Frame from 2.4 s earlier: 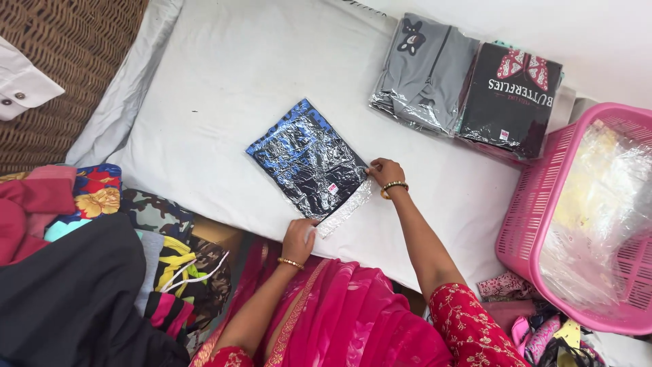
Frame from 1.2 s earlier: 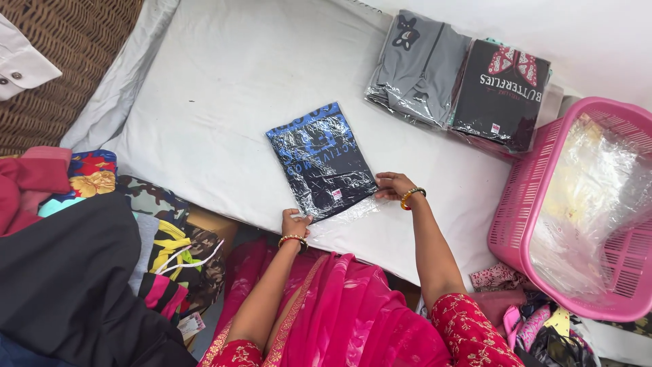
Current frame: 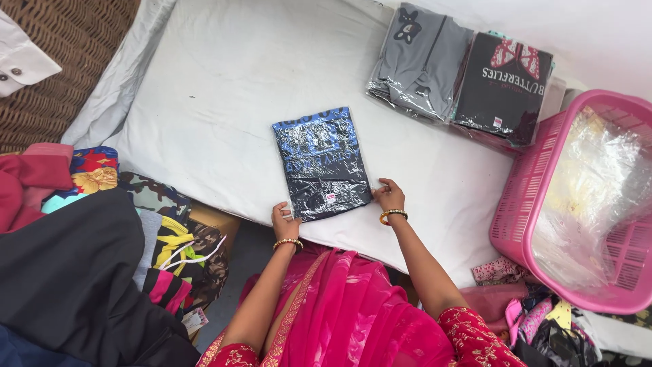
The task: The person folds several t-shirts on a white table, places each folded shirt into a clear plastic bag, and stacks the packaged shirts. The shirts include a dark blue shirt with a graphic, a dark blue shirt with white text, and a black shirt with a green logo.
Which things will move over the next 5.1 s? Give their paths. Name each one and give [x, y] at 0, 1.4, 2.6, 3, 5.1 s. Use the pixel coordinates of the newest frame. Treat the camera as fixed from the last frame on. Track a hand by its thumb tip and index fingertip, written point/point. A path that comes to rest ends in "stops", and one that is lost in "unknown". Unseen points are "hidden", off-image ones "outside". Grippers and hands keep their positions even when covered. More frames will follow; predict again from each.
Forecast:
bagged dark t-shirt with blue graphic: [321, 164] outside [607, 61] [592, 74] [564, 100]
left hand: [302, 220]/[288, 204] [504, 84]/[500, 51] [473, 130]/[500, 88] [462, 132]/[487, 108] unknown
right hand: [372, 192]/[378, 181] [589, 113]/[611, 106] [530, 144]/[536, 155] [523, 153]/[525, 161] [397, 217]/[398, 207]

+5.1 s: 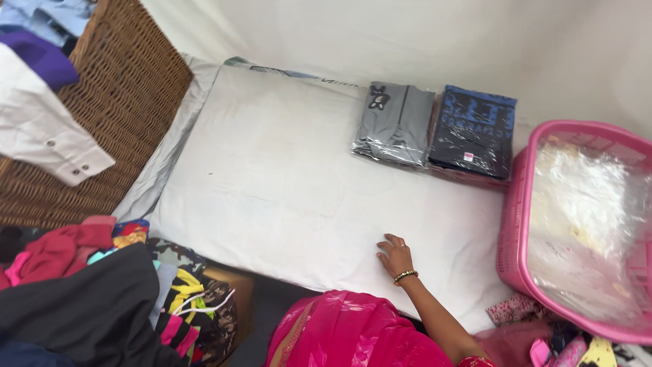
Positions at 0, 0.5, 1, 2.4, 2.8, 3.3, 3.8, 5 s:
navy t-shirt with white text: hidden [315, 200] [344, 210] [366, 165] [359, 217] [357, 208] [359, 205] [362, 217]
right hand: [379, 253]/[379, 244] [386, 260]/[386, 250] [393, 243]/[392, 236] [483, 207]/[486, 208] [471, 266]/[474, 262] [490, 180]/[493, 179] [430, 256]/[449, 246] [437, 277]/[446, 280]

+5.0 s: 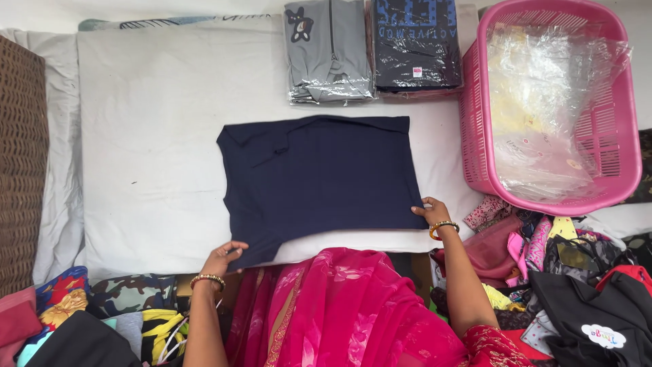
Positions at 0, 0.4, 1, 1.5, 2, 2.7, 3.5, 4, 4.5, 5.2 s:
navy t-shirt with white text: [321, 178] [322, 176] [313, 179] [329, 188] [322, 187] [326, 190] [329, 197] [326, 204] stops
left hand: [241, 249]/[246, 246] [242, 209]/[243, 206] [246, 236]/[231, 228] [251, 242]/[239, 243] [260, 186]/[246, 177] [251, 173]/[245, 177] [245, 201]/[231, 192] [244, 185]/[222, 172] [236, 176]/[229, 170] [267, 191]/[264, 174]
right hand: [411, 208]/[420, 206] [417, 201]/[423, 197] [403, 204]/[416, 199] [422, 212]/[431, 211] [395, 178]/[395, 160] [397, 162]/[402, 141] [417, 176]/[411, 171] [406, 158]/[422, 145] [415, 152]/[417, 147] [370, 175]/[377, 151]

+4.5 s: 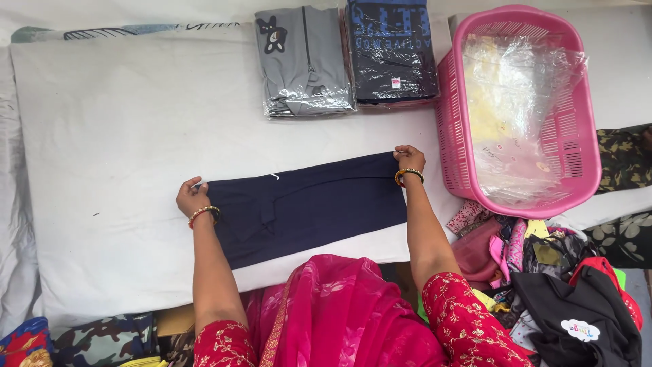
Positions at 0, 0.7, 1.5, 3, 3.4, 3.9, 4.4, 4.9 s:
navy t-shirt with white text: [306, 207] [306, 210] [308, 204] [268, 221] [268, 217] [251, 218] [250, 220] [230, 189]
left hand: [209, 186]/[200, 179] [243, 199]/[240, 183] [305, 233]/[306, 225] [274, 234]/[267, 221] [283, 242]/[268, 222] [220, 254]/[213, 252] [222, 254]/[197, 257] [194, 216]/[186, 220]
right hand: [394, 153]/[396, 148] [351, 178]/[357, 153] [401, 191]/[414, 175] [276, 202]/[271, 193] [258, 198]/[249, 189] [207, 192]/[200, 185] [208, 189]/[194, 178] [265, 138]/[260, 130]

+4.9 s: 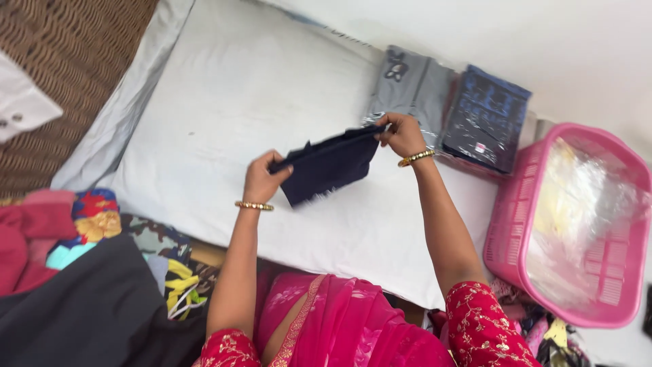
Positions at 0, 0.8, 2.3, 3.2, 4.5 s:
navy t-shirt with white text: [328, 165] [331, 192] [327, 193] [328, 192] [333, 194]
left hand: [291, 171]/[282, 171] [290, 217]/[297, 207] [287, 158]/[277, 145] [300, 200]/[282, 178] [323, 177]/[323, 158]
right hand: [376, 140]/[376, 132] [380, 218]/[374, 210] [363, 142]/[362, 147] [364, 197]/[371, 198] [342, 182]/[348, 156]

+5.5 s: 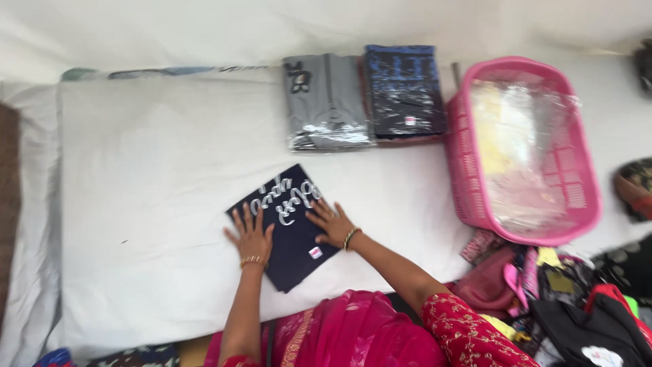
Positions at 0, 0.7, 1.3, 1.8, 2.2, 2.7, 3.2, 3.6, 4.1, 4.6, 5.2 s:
navy t-shirt with white text: [285, 227] [291, 224] [288, 221] [288, 221] [288, 221] [282, 220] [286, 222] [325, 227] [326, 224] [326, 221] [335, 232]
clear plastic bag: hidden [530, 153] [560, 159] [350, 212] [260, 230] [242, 248] [225, 235] [194, 238] [201, 241] [201, 241] [194, 243]
left hand: [275, 227]/[262, 207] [322, 265]/[309, 246] [359, 256]/[352, 237] [316, 238]/[304, 223] [187, 239]/[170, 229] [264, 264]/[233, 252] [225, 260]/[197, 246] [245, 246]/[218, 235] [323, 255]/[305, 251] [358, 242]/[336, 221] [234, 272]/[233, 260]
right hand: [316, 241]/[307, 212] [488, 208]/[493, 177] [500, 179]/[513, 157] [331, 236]/[332, 202] [363, 221]/[360, 215] [324, 219]/[331, 199] [331, 229]/[328, 219] [368, 234]/[365, 223] [351, 215]/[351, 211] [332, 229]/[330, 205] [346, 232]/[340, 214]

